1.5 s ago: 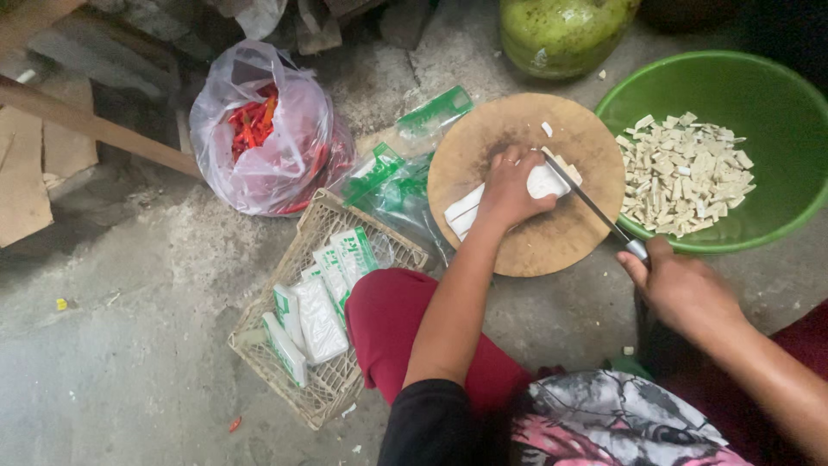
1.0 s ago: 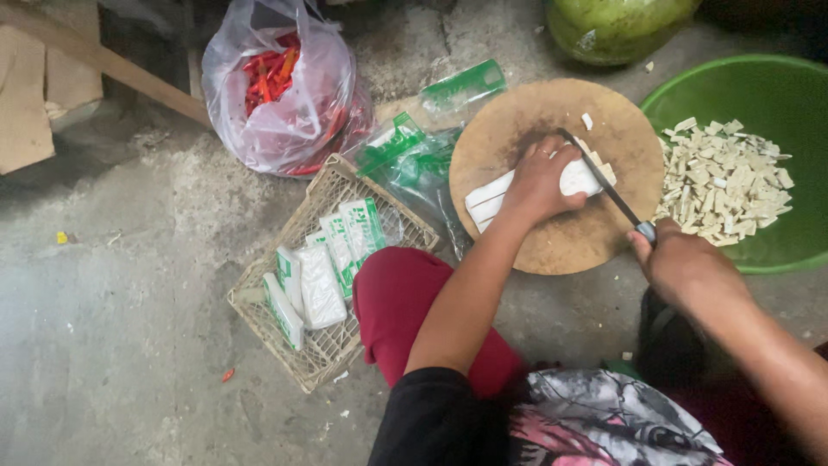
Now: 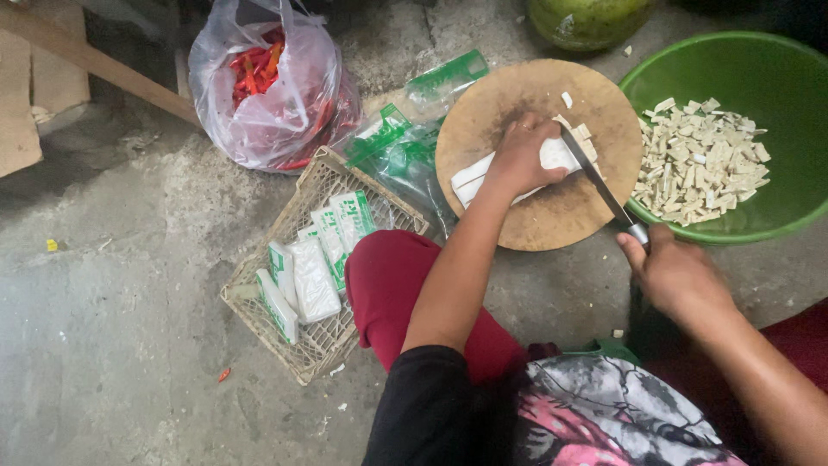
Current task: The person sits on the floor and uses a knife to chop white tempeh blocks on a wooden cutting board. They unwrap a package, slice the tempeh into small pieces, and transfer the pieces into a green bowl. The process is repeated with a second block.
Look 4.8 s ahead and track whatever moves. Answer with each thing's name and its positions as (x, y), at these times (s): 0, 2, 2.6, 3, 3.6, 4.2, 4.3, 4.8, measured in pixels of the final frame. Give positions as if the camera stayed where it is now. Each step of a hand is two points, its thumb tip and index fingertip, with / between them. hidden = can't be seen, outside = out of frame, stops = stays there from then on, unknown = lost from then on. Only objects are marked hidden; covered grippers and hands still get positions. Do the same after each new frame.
kitchen knife: (611, 201) hidden (622, 198) (606, 194) (615, 218) (598, 185) (597, 191) (594, 192)
white tempeh block: (516, 170) (628, 179) (532, 183) (516, 183) stops
left hand: (561, 175)/(556, 134) (697, 200)/(709, 146) (578, 194)/(578, 142) (563, 190)/(558, 144) stops
right hand: (622, 235)/(654, 241) (664, 237)/(689, 249) (633, 237)/(667, 243) (625, 236)/(658, 241) (631, 257)/(663, 261) (611, 216)/(634, 224) (612, 225)/(642, 230) (605, 223)/(632, 229)

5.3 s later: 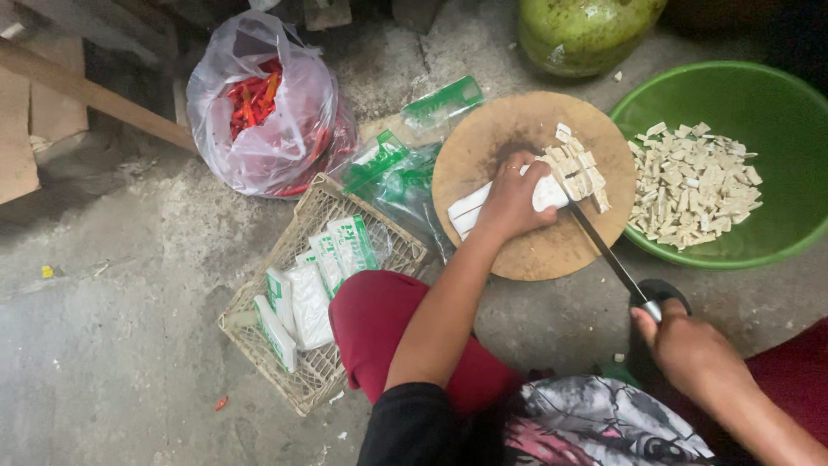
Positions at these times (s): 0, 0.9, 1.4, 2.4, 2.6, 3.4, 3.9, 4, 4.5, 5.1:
kitchen knife: (617, 267) (586, 220) (579, 214) (580, 208) (576, 208) (576, 203) (640, 192) (590, 223) (594, 231) (593, 236)
pile of chopped tempeh pieces: (578, 168) (578, 168) (578, 168) (578, 168) (578, 168) (588, 161) (667, 181) hidden hidden hidden
right hand: (639, 309)/(669, 320) (602, 260)/(632, 269) (593, 250)/(619, 253) (591, 241)/(617, 252) (581, 238)/(609, 242) (580, 235)/(596, 245) (638, 233)/(663, 240) (608, 253)/(629, 255) (612, 268)/(636, 271) (611, 274)/(637, 277)

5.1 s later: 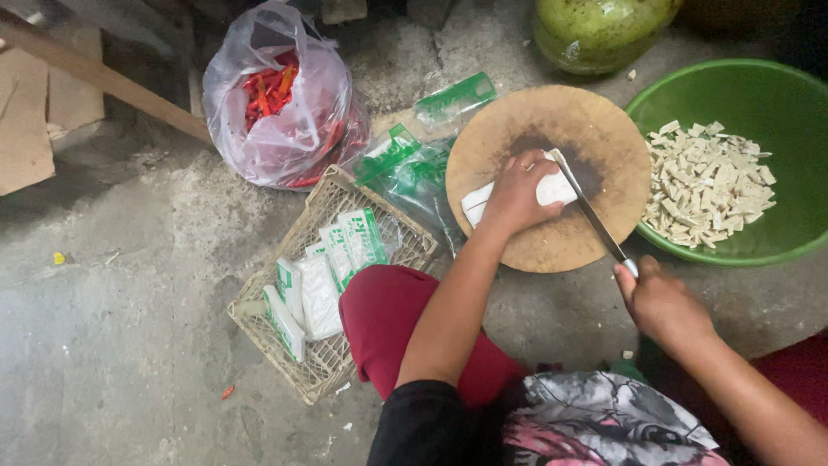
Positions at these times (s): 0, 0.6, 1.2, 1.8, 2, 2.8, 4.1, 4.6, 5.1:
kitchen knife: (602, 230) (595, 215) (589, 225) (592, 207) (592, 215) (594, 236) (595, 243) (594, 218) (593, 227)
right hand: (619, 268)/(644, 272) (610, 246)/(631, 252) (604, 255)/(626, 261) (608, 239)/(628, 247) (609, 249)/(634, 258) (614, 274)/(637, 279) (611, 278)/(636, 285) (607, 250)/(628, 255) (612, 261)/(635, 269)

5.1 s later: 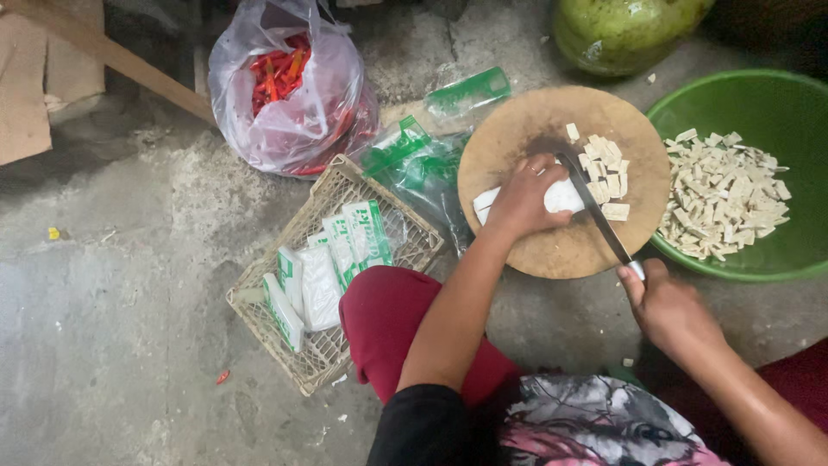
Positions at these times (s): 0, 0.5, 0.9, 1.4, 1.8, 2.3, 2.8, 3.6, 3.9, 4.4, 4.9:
kitchen knife: (607, 230) (594, 225) (603, 240) (598, 216) (600, 230) (603, 241) (601, 216) (596, 243) (589, 223) (595, 227) (591, 241)
right hand: (625, 267)/(646, 275) (607, 259)/(631, 265) (617, 281)/(644, 289) (613, 253)/(633, 265) (614, 265)/(637, 274) (615, 277)/(639, 282) (615, 249)/(629, 263) (605, 277)/(634, 283) (603, 255)/(624, 264) (612, 266)/(637, 275) (601, 274)/(626, 279)

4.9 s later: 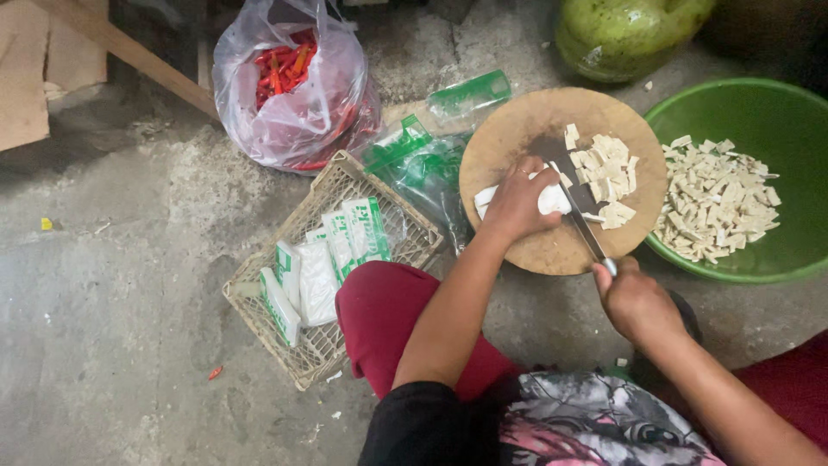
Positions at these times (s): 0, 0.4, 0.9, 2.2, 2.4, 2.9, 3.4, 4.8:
kitchen knife: (589, 236) (592, 219) (589, 224) (599, 230) (597, 226) (598, 238) (604, 213) (608, 222)
pile of chopped tempeh pieces: (605, 171) (605, 171) (605, 171) (605, 171) (605, 171) (605, 171) (629, 170) (713, 193)
left hand: (556, 218)/(557, 180) (556, 218)/(553, 182) (557, 216)/(555, 180) (562, 217)/(561, 178) (565, 219)/(565, 179) (565, 219)/(563, 182) (569, 208)/(561, 175) (535, 240)/(519, 152)
right hand: (599, 267)/(622, 273) (607, 250)/(626, 260) (608, 269)/(632, 276) (618, 267)/(640, 273) (613, 265)/(638, 274) (612, 275)/(641, 285) (616, 251)/(639, 258) (627, 276)/(643, 261)

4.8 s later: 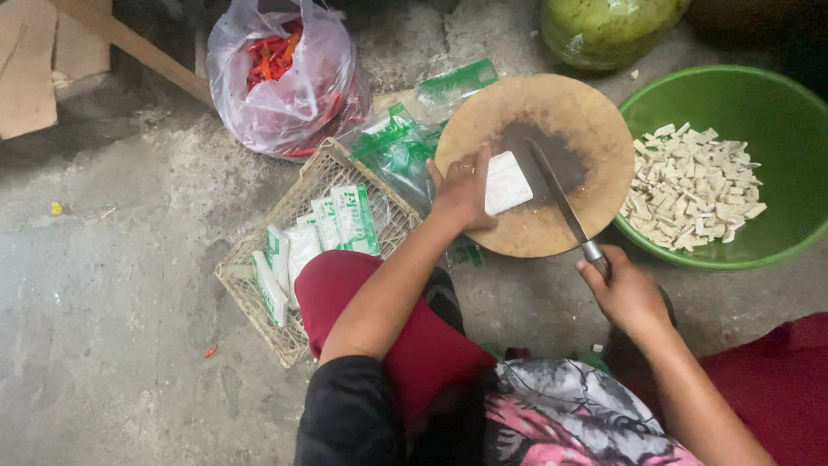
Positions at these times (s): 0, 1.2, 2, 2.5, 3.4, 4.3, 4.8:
left hand: (495, 229)/(482, 142) (523, 202)/(526, 150) (521, 201)/(526, 153) (520, 202)/(522, 155) stops
right hand: (581, 267)/(601, 253) (572, 271)/(595, 250) (577, 271)/(607, 269) (570, 277)/(597, 279) (571, 264)/(601, 265) (562, 246)/(588, 248) (569, 270)/(598, 271)

